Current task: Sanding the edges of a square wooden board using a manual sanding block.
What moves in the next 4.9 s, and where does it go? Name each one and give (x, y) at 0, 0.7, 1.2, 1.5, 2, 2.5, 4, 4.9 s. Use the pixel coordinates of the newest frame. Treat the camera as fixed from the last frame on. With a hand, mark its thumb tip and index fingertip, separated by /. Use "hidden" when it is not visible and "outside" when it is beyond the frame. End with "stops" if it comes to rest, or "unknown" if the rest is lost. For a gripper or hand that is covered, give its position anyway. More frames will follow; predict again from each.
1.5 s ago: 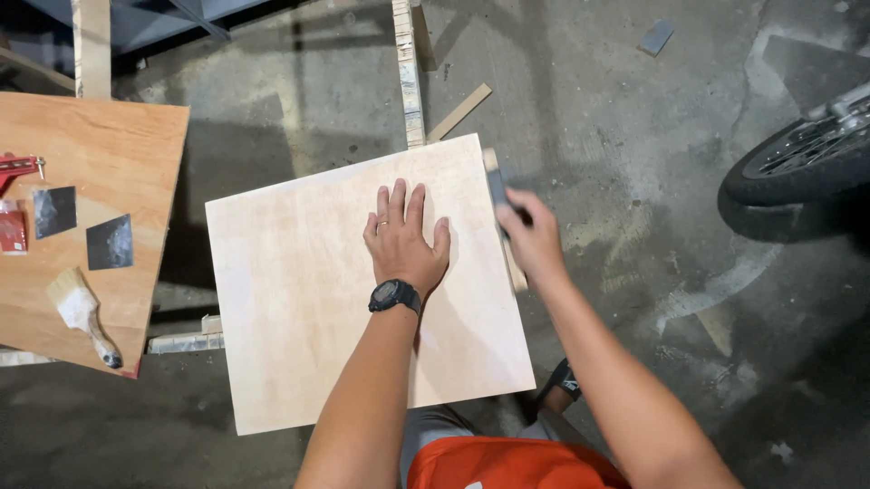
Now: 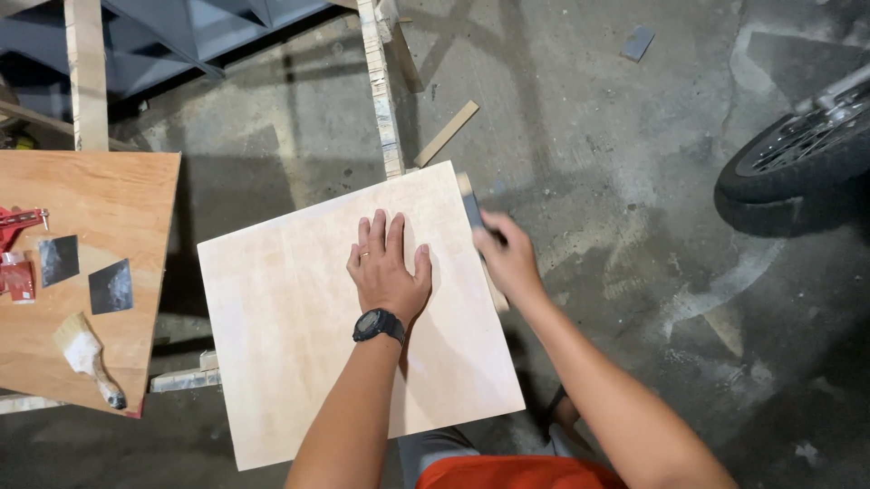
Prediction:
wooden sanding block with gray sandpaper: (483, 240) (492, 273) (494, 279) (460, 177) (464, 185) (468, 196) (493, 278) (458, 172)
right hand: (473, 231)/(478, 214) (487, 264)/(492, 246) (485, 267)/(490, 251) (453, 162)/(460, 152) (456, 174)/(461, 161) (459, 183)/(466, 172) (487, 270)/(493, 251) (450, 162)/(455, 151)

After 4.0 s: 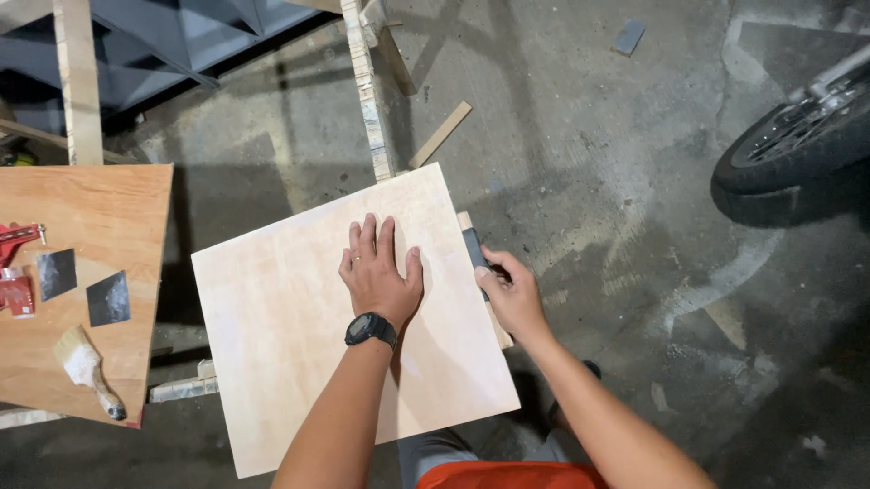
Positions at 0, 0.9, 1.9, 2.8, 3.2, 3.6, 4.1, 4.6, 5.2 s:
wooden sanding block with gray sandpaper: (485, 278) (448, 174) (464, 218) (477, 258) (447, 139) (473, 248) (437, 106) (449, 171) (476, 231)
right hand: (479, 271)/(484, 252) (439, 164)/(445, 153) (455, 206)/(462, 193) (469, 250)/(474, 232) (438, 125)/(450, 115) (468, 240)/(473, 221) (430, 95)/(439, 81) (444, 185)/(442, 158) (466, 219)/(477, 204)

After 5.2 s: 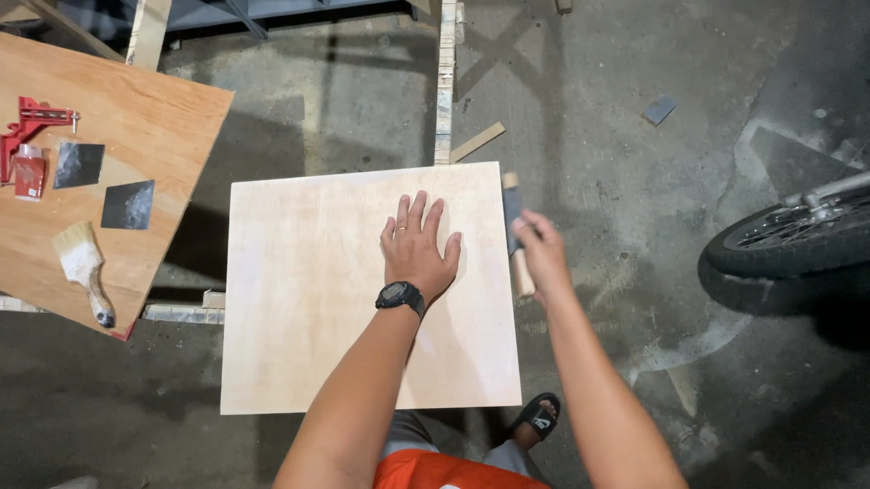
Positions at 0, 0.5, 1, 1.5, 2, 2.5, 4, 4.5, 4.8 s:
wooden sanding block with gray sandpaper: (518, 234) (513, 236) (505, 155) (521, 329) (516, 273) (508, 192) (503, 295) (506, 149) (550, 205)
left hand: (457, 237)/(441, 205) (458, 236)/(441, 204) (459, 236)/(442, 203) (456, 236)/(438, 204) (457, 235)/(440, 204) (458, 237)/(440, 204) (436, 236)/(440, 207) stops
right hand: (515, 220)/(523, 210) (509, 225)/(518, 216) (499, 142)/(508, 134) (517, 320)/(525, 303) (512, 263)/(520, 248) (506, 178)/(514, 169) (488, 300)/(495, 274) (491, 153)/(508, 131) (547, 191)/(563, 179)

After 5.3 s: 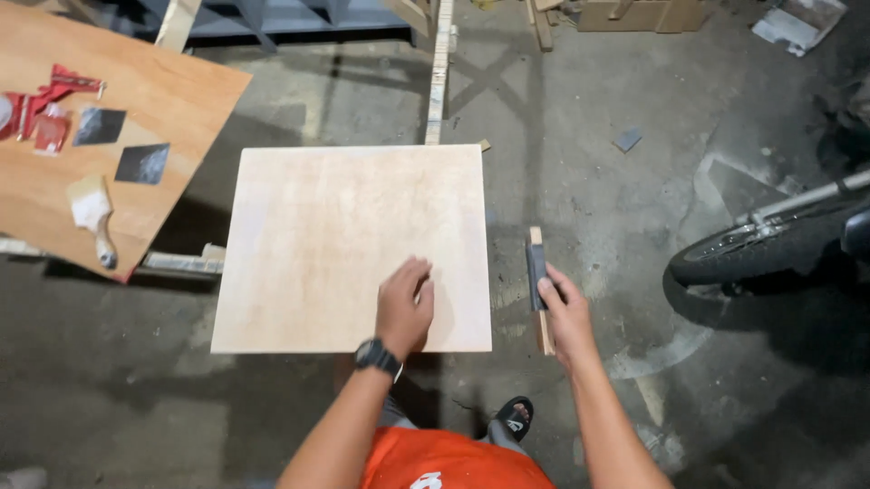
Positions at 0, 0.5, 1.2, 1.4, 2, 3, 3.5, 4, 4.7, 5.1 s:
pale square wooden board: (356, 249) (360, 245) (345, 259) (336, 236) (378, 193) (399, 208) (407, 203) (414, 199) (418, 205) (403, 215)
wooden sanding block with gray sandpaper: (541, 289) (485, 277) (502, 239) (539, 198) (544, 253) (510, 302) (528, 311) (541, 337) (531, 310) (495, 288)
left hand: (429, 283)/(432, 268) (377, 331)/(382, 339) (348, 336)/(334, 327) (305, 326)/(302, 313) (276, 239)/(279, 237) (317, 198)/(304, 208) (411, 232)/(401, 217) (484, 276)/(471, 231) (456, 286)/(439, 253) (363, 345)/(326, 339)
right hand: (541, 278)/(545, 265) (482, 275)/(482, 249) (499, 236)/(497, 204) (540, 192)/(539, 163) (537, 243)/(540, 222) (509, 295)/(513, 282) (532, 301)/(534, 290) (547, 329)/(547, 316) (536, 303)/(538, 286) (493, 286)/(497, 259)

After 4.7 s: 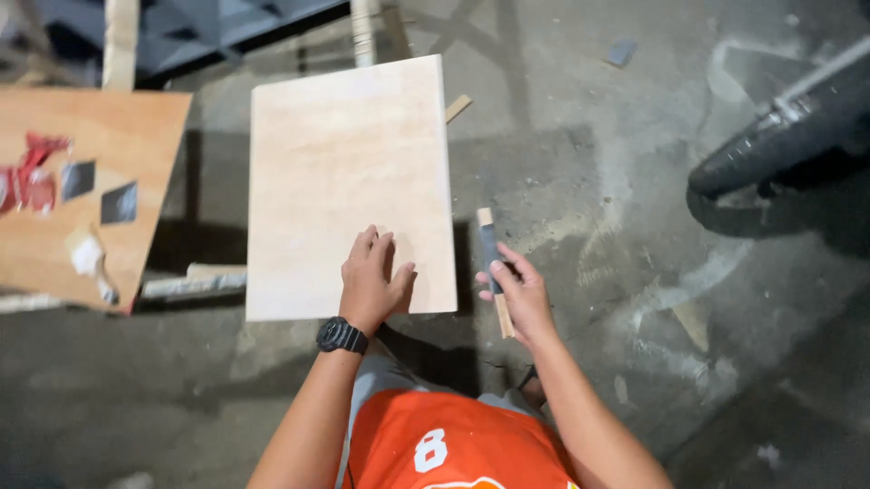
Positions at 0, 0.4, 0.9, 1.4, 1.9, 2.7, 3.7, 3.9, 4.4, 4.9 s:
pale square wooden board: (349, 192) (335, 206) (329, 208) (350, 189) (360, 189) (353, 193) (370, 162) (353, 165) (241, 182) (272, 199)
wooden sanding block with gray sandpaper: (495, 272) (443, 259) (418, 262) (429, 258) (399, 253) (468, 225) (467, 234) (479, 250) (477, 235) (498, 245)
left hand: (410, 264)/(390, 234) (341, 337)/(310, 337) (378, 318)/(335, 320) (284, 274)/(243, 270) (269, 233)/(247, 230) (259, 215)/(270, 222) (326, 207)/(322, 220) (297, 212)/(300, 226) (291, 257)/(298, 252) (344, 247)/(339, 245)
right hand: (495, 264)/(500, 246) (438, 258)/(440, 229) (412, 262)/(410, 233) (425, 258)/(427, 229) (393, 254)/(395, 224) (460, 214)/(472, 201) (458, 229)/(465, 197) (465, 241)/(475, 206) (474, 233)/(485, 194) (492, 243)/(507, 206)

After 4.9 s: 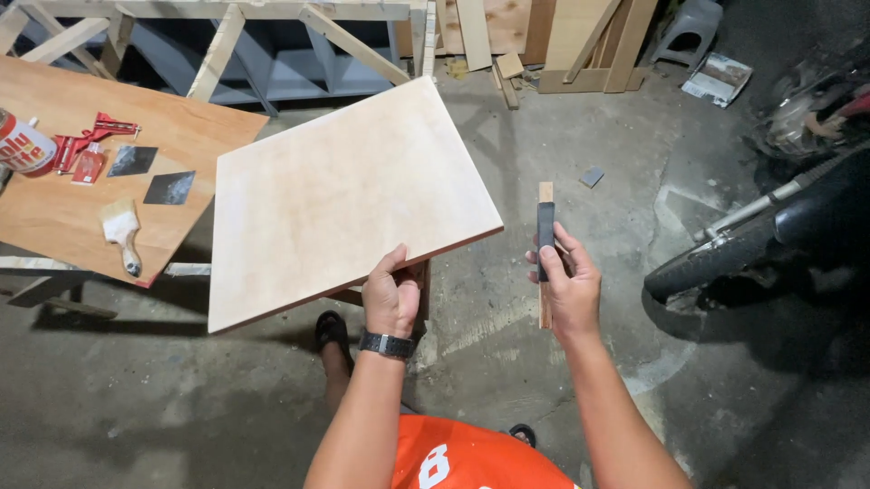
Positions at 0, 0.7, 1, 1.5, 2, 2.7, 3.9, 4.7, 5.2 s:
pale square wooden board: (345, 201) (458, 195) (449, 175) (598, 157) (496, 193) (403, 225) (402, 253) (399, 237) (389, 234)
wooden sanding block with gray sandpaper: (546, 253) (489, 233) (510, 227) hidden hidden hidden hidden (498, 232) (486, 229)
left hand: (406, 247)/(394, 249) (403, 237)/(407, 238) (436, 219)/(436, 221) (573, 240)/(606, 189) (553, 290)/(565, 225) (503, 249)/(487, 204) (444, 246)/(433, 225) (338, 227)/(302, 231) (328, 225)/(294, 227)
right hand: (544, 248)/(555, 225) (478, 244)/(484, 216) (506, 228)/(518, 203) (586, 172)/(577, 161) (556, 211)/(547, 204) (521, 250)/(514, 248) (478, 245)/(483, 248) (497, 219)/(503, 214) (485, 215)/(490, 212)

